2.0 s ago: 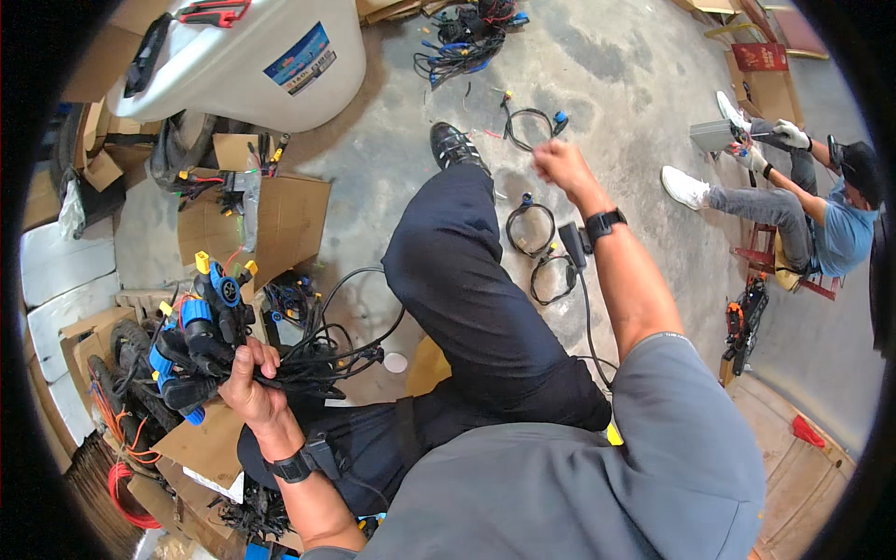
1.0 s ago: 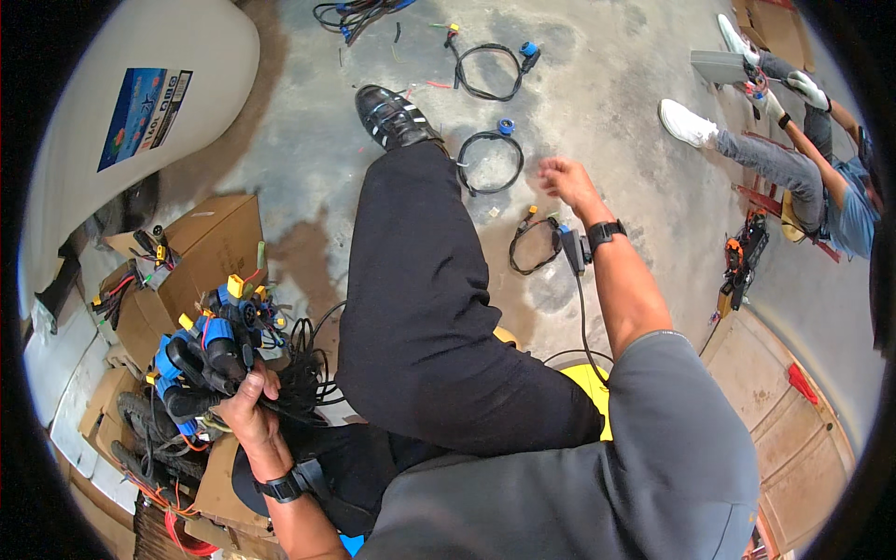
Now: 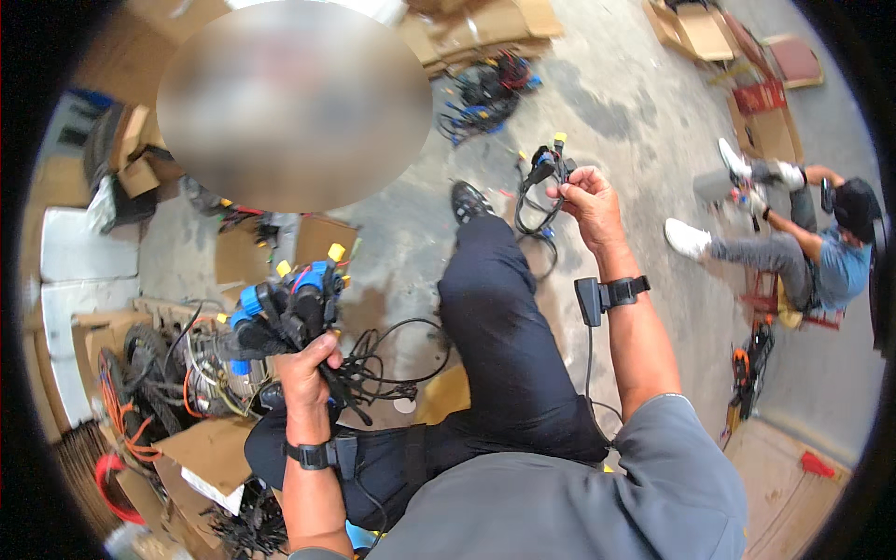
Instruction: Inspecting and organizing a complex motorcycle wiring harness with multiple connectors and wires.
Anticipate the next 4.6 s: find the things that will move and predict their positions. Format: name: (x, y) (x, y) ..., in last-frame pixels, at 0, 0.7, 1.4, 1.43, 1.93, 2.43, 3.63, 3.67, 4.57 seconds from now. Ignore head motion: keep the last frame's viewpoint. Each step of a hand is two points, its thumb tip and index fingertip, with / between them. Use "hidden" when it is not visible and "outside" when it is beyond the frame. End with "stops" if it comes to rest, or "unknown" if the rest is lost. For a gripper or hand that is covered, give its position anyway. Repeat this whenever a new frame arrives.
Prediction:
bundle of black cables with blue and yellow connectors: (297, 325) (243, 383) (252, 367) (253, 366) (262, 349) (262, 350) (253, 360) (254, 358) (304, 323)
black cable with blue and yellow connectors: (540, 199) (316, 366) (304, 351) (303, 352) (304, 360) (330, 356) (335, 361) (335, 362) (382, 351)
left hand: (325, 335)/(325, 332) (257, 377)/(263, 371) (284, 362)/(286, 358) (284, 361)/(286, 356) (296, 346)/(298, 343) (297, 338)/(300, 343) (290, 354)/(291, 359) (291, 355)/(291, 361) (331, 342)/(328, 337)
right hand: (563, 188)/(569, 182) (322, 307)/(309, 306) (312, 276)/(299, 274) (312, 277)/(298, 276) (312, 285)/(309, 289) (336, 296)/(329, 294) (337, 308)/(336, 299) (339, 310)/(337, 302) (382, 301)/(382, 285)

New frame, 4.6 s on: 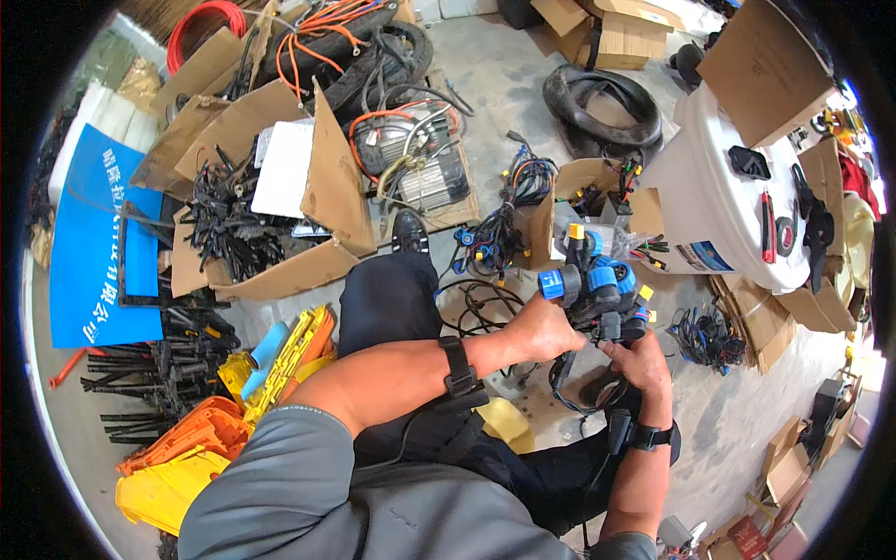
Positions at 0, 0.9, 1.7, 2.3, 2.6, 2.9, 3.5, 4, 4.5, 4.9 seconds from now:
bundle of black cables with blue and yellow connectors: (591, 297) (550, 249) (565, 265) (564, 264) (563, 262) (554, 252) (551, 248) (556, 255) (560, 256) (555, 248)
black cable with blue and yellow connectors: (585, 375) (605, 323) (602, 340) (599, 338) (592, 337) (600, 331) (612, 321) (596, 332) (603, 336) (611, 333)
left hand: (587, 331)/(582, 322) (567, 289)/(567, 285) (570, 313)/(571, 298) (573, 307)/(572, 299) (573, 305)/(572, 299) (565, 293)/(565, 286) (563, 285)/(561, 282) (568, 298)/(572, 284) (567, 301)/(570, 290) (563, 287)/(564, 278)
right hand: (602, 350)/(608, 342) (620, 320)/(620, 306) (618, 312)/(614, 301) (616, 308)/(624, 294) (615, 308)/(628, 296) (632, 304)/(630, 291) (684, 297)/(682, 283) (609, 315)/(609, 296) (628, 305)/(623, 289) (651, 303)/(629, 288)

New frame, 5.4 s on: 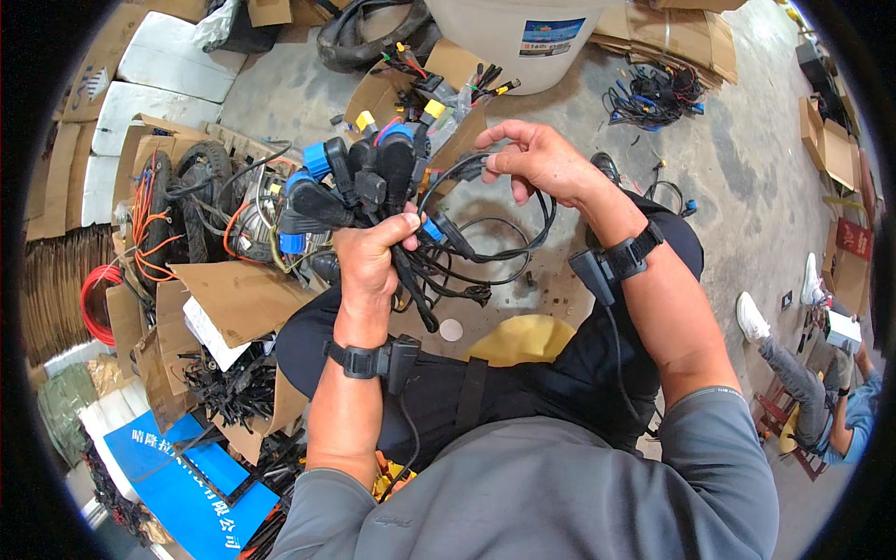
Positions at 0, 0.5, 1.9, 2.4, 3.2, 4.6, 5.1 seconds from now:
bundle of black cables with blue and yellow connectors: (367, 196) (373, 202) (332, 211) (347, 204) (370, 207) (326, 217) (320, 214)
black cable with blue and yellow connectors: (490, 207) (494, 217) (473, 183) (471, 193) (483, 219) (479, 189) (476, 197)
left hand: (409, 215)/(409, 206) (415, 226)/(415, 212) (366, 216)/(367, 212) (387, 213)/(389, 205) (416, 231)/(409, 215) (359, 226)/(368, 217) (352, 216)/(359, 209)
right hand: (491, 158)/(479, 149) (496, 184)/(482, 170) (538, 116)/(539, 104) (500, 153)/(477, 134) (491, 183)/(500, 170) (512, 161)/(510, 159) (544, 167)/(525, 157)

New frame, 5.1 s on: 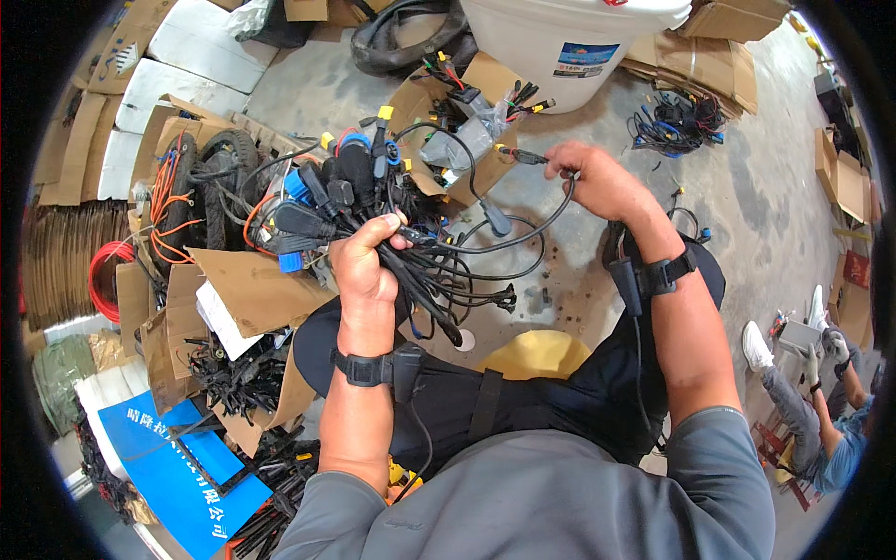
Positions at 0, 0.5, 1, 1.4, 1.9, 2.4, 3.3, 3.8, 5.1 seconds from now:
bundle of black cables with blue and yellow connectors: (353, 213) (386, 214) (359, 213) (372, 208) (416, 185) (430, 179) (312, 207) (283, 240) (322, 249)
black cable with blue and yellow connectors: (504, 210) (501, 217) (514, 194) (533, 145) (485, 161) (492, 156) (479, 181) (494, 207) (582, 184)
left hand: (385, 218)/(391, 211) (426, 244)/(420, 213) (404, 224)/(404, 217) (416, 210)/(418, 212) (467, 192)/(469, 200) (466, 197)/(477, 196) (342, 207)/(348, 195) (267, 257)/(309, 247) (316, 281)/(355, 228)
right hand: (572, 186)/(554, 175) (530, 217)/(493, 199) (528, 199)/(524, 185) (566, 141)/(568, 135) (485, 202)/(481, 189) (487, 197)/(475, 185) (497, 220)/(505, 215) (521, 220)/(512, 216) (591, 137)/(581, 115)

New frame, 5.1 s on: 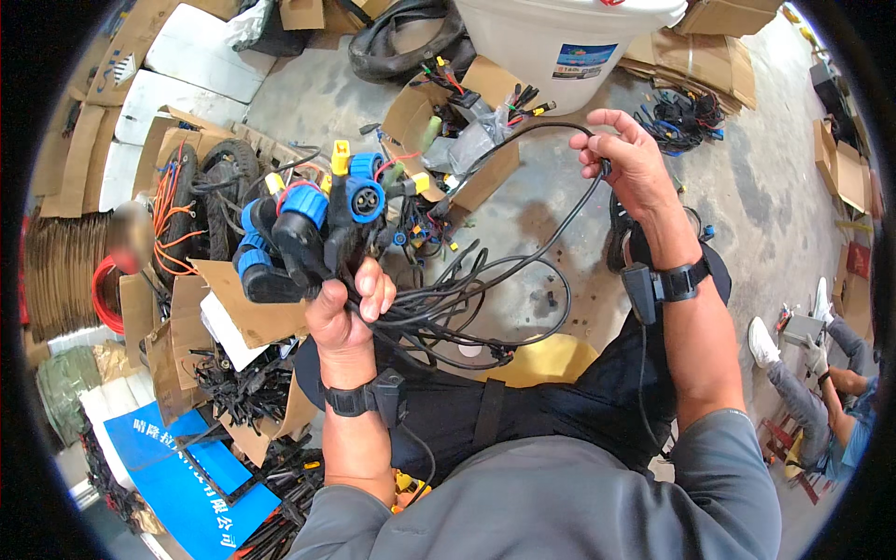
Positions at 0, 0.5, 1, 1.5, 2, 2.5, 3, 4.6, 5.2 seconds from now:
bundle of black cables with blue and yellow connectors: (329, 259) (332, 261) (358, 239) (348, 228) (366, 224) (364, 212) (356, 219) (300, 232) (411, 211)
black cable with blue and yellow connectors: (588, 189) (584, 250) (626, 196) (671, 187) (533, 228) (514, 254) (516, 248) (531, 234) hidden
left hand: (323, 292)/(361, 237) (339, 300)/(371, 245) (374, 261)/(394, 221) (376, 227)/(385, 229) (396, 212)/(406, 221) (391, 208)/(406, 206) (396, 212)/(404, 211) (322, 218)/(341, 218) (449, 231)/(436, 200)
right hand: (596, 141)/(584, 119) (560, 229)/(525, 209) (626, 138)/(628, 104) (700, 106)/(686, 94) (552, 231)/(521, 201) (527, 253)/(503, 242) (525, 243)/(499, 233) (523, 227)/(524, 207) (450, 237)/(457, 209)

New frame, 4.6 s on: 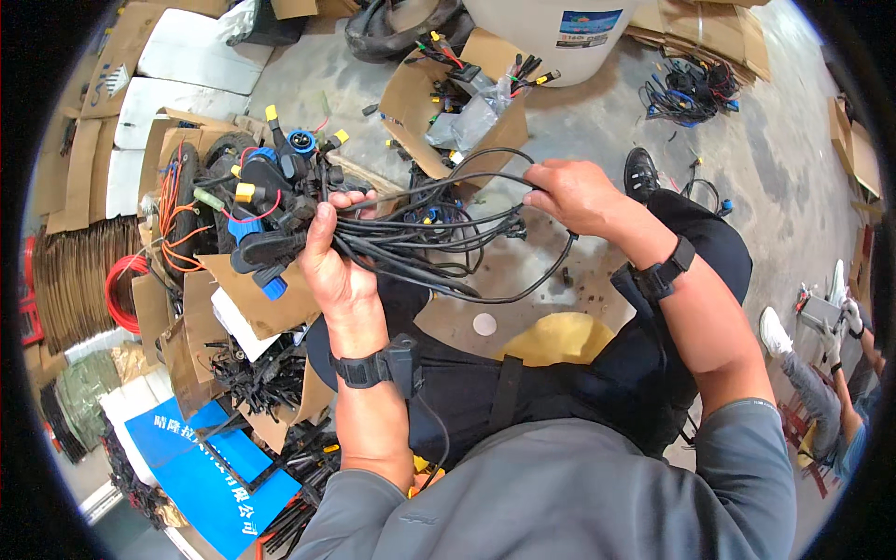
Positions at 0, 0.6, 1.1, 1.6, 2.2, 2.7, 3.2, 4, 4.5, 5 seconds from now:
bundle of black cables with blue and yellow connectors: (297, 221) (409, 192) (424, 193) (426, 186) (447, 179) (487, 182) (499, 187) (394, 181) (399, 183) (418, 190)
black cable with blue and yellow connectors: (701, 195) (701, 195) (701, 195) (701, 195) (701, 195) (696, 209) (708, 204) (562, 143) (537, 194) (533, 202)
left hand: (318, 205)/(338, 203) (450, 211)/(436, 178) (459, 231)/(442, 182) (454, 223)/(449, 199) (471, 201)/(468, 211) (507, 216)/(499, 197) (521, 217)/(513, 195) (433, 184)/(441, 178) (440, 195)/(449, 188) (467, 226)/(475, 209)
right hand: (532, 202)/(532, 181) (452, 216)/(459, 187) (470, 228)/(489, 188) (478, 220)/(500, 186) (704, 168)/(697, 173) (683, 246)/(693, 226) (703, 214)/(703, 217) (639, 174)/(610, 160) (590, 189)/(569, 188) (554, 198)/(550, 206)

